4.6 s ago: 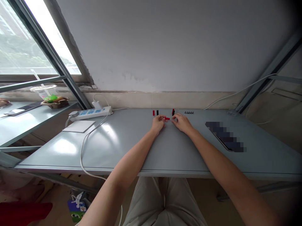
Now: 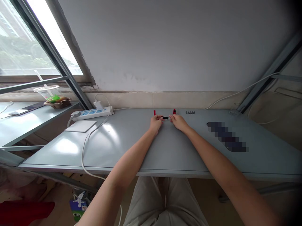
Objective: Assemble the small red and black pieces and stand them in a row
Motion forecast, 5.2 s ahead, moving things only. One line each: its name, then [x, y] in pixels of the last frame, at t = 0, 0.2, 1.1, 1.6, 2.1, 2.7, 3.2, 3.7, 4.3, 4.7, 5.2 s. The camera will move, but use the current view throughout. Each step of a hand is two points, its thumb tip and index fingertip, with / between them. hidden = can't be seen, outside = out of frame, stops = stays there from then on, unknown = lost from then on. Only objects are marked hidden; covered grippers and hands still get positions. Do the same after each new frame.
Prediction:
small black piece: [166, 118] [164, 117] [164, 118] [167, 120] [172, 116] [174, 116] stops
small red piece: [154, 112] [154, 112] [154, 112] [154, 112] [154, 112] [154, 112] [155, 113] [155, 114] [168, 122] [168, 120] [167, 119]
small clear plastic cap: [168, 118] [168, 118] [170, 120] [180, 117] hidden hidden hidden hidden hidden hidden hidden
left hand: [162, 118]/[164, 117] [161, 117]/[162, 117] [165, 117]/[164, 118] [169, 123]/[169, 122] [175, 119]/[174, 118] [175, 119]/[174, 119] [166, 115]/[166, 108] [154, 115]/[155, 112] [166, 121]/[169, 122] [165, 121]/[168, 120] [164, 119]/[167, 118]
right hand: [170, 116]/[171, 121] [169, 117]/[170, 122] [170, 122]/[171, 121] [180, 119]/[180, 119] [178, 119]/[179, 119] [177, 119]/[179, 119] [178, 119]/[179, 120] [177, 120]/[179, 119] [178, 120]/[180, 121] [169, 117]/[170, 124] [169, 118]/[172, 123]

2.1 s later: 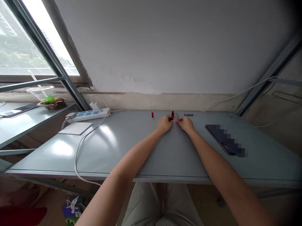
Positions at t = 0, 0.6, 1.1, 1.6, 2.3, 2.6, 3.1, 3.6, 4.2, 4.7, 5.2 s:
small red piece: [152, 115] [152, 115] [153, 116] [153, 116] [166, 125] [166, 123] [165, 122] [165, 123] [165, 123] [170, 122] [172, 120]
small clear plastic cap: hidden hidden hidden hidden hidden hidden [168, 122] [169, 122] [178, 121] hidden hidden
left hand: [173, 122]/[172, 121] [173, 121]/[172, 122] [164, 117]/[165, 111] [152, 118]/[154, 114] [164, 124]/[167, 125] [163, 123]/[166, 122] [162, 122]/[165, 121] [162, 123]/[165, 121] [166, 124]/[166, 123] [170, 123]/[171, 123] [173, 124]/[172, 124]
right hand: [176, 121]/[178, 122] [176, 122]/[177, 122] [176, 122]/[177, 122] [176, 122]/[177, 122] [177, 123]/[178, 124] [168, 120]/[168, 127] [168, 120]/[170, 126] [168, 125]/[169, 125] [180, 124]/[179, 124] [177, 124]/[178, 125] [176, 124]/[179, 124]

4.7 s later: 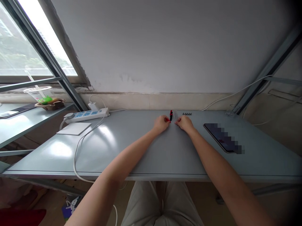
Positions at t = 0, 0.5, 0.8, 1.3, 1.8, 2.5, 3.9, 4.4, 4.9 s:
small red piece: [169, 121] [171, 119] [171, 120] [170, 122] [168, 121] [168, 122] [155, 115] stops
left hand: [169, 122]/[170, 122] [171, 123]/[171, 123] [173, 123]/[169, 121] [167, 121]/[168, 122] [165, 122]/[165, 122] [167, 123]/[166, 123] [157, 118]/[156, 118] [155, 119]/[155, 119] [157, 117]/[153, 113]
right hand: [175, 123]/[177, 124] [175, 123]/[177, 123] [175, 124]/[177, 123] [175, 123]/[178, 123] [177, 124]/[176, 122] [173, 124]/[171, 121] [175, 123]/[175, 123] [176, 121]/[178, 122] [174, 121]/[177, 120]

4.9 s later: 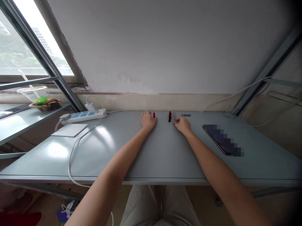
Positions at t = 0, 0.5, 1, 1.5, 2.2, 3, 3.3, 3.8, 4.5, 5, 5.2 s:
small black piece: [169, 119] [170, 119] [167, 120] [165, 121] [166, 121] [166, 122] [166, 122] [166, 124] [160, 117] [158, 115] [157, 115]
left hand: [156, 118]/[152, 115] [170, 123]/[172, 118] [163, 121]/[164, 120] [162, 123]/[162, 122] [162, 123]/[162, 122] [163, 124]/[163, 123] [163, 124]/[163, 123] [162, 123]/[163, 121] [148, 117]/[149, 119] [149, 117]/[149, 122] [150, 117]/[149, 121]
right hand: [174, 122]/[176, 121] [174, 122]/[176, 121] [173, 122]/[175, 121] [174, 122]/[175, 121] [175, 123]/[174, 122] [170, 124]/[168, 120] [170, 124]/[168, 120] [168, 125]/[167, 124] [159, 121]/[160, 120] [157, 119]/[158, 119] [158, 120]/[158, 119]

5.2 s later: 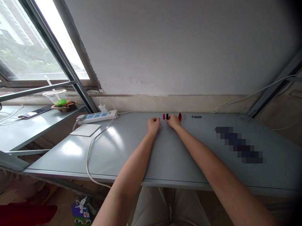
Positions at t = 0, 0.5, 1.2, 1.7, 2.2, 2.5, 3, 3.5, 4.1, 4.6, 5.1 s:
small red piece: [180, 118] [180, 118] [180, 118] [181, 119] [174, 122] [174, 122] [174, 123] [177, 122] [176, 122] [177, 125] [175, 119]
left hand: [160, 118]/[159, 122] [161, 119]/[160, 124] [179, 126]/[182, 120] [179, 120]/[181, 120] [172, 123]/[171, 123] [171, 123]/[170, 123] [171, 123]/[170, 122] [175, 124]/[174, 123] [173, 123]/[172, 123] [176, 125]/[175, 125] [164, 119]/[165, 119]
right hand: [167, 121]/[167, 120] [172, 124]/[172, 122] [185, 126]/[184, 123] [184, 126]/[182, 123] [183, 125]/[182, 122] [181, 124]/[180, 123] [183, 119]/[183, 121] [180, 120]/[179, 122] [178, 123]/[178, 122] [179, 126]/[177, 125] [174, 123]/[174, 123]

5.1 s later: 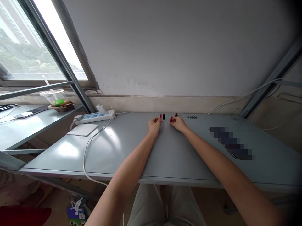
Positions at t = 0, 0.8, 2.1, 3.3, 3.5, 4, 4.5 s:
small black piece: hidden hidden [176, 116] [170, 123] [171, 123] [171, 121] [174, 123]
left hand: [161, 119]/[162, 120] [161, 120]/[162, 121] [176, 119]/[177, 117] [167, 122]/[167, 123] [167, 122]/[166, 123] [168, 122]/[167, 123] [171, 124]/[170, 124]
right hand: [170, 124]/[170, 123] [166, 121]/[168, 121] [181, 123]/[178, 121] [181, 118]/[180, 119] [181, 118]/[180, 120] [181, 118]/[181, 120] [177, 120]/[177, 122]

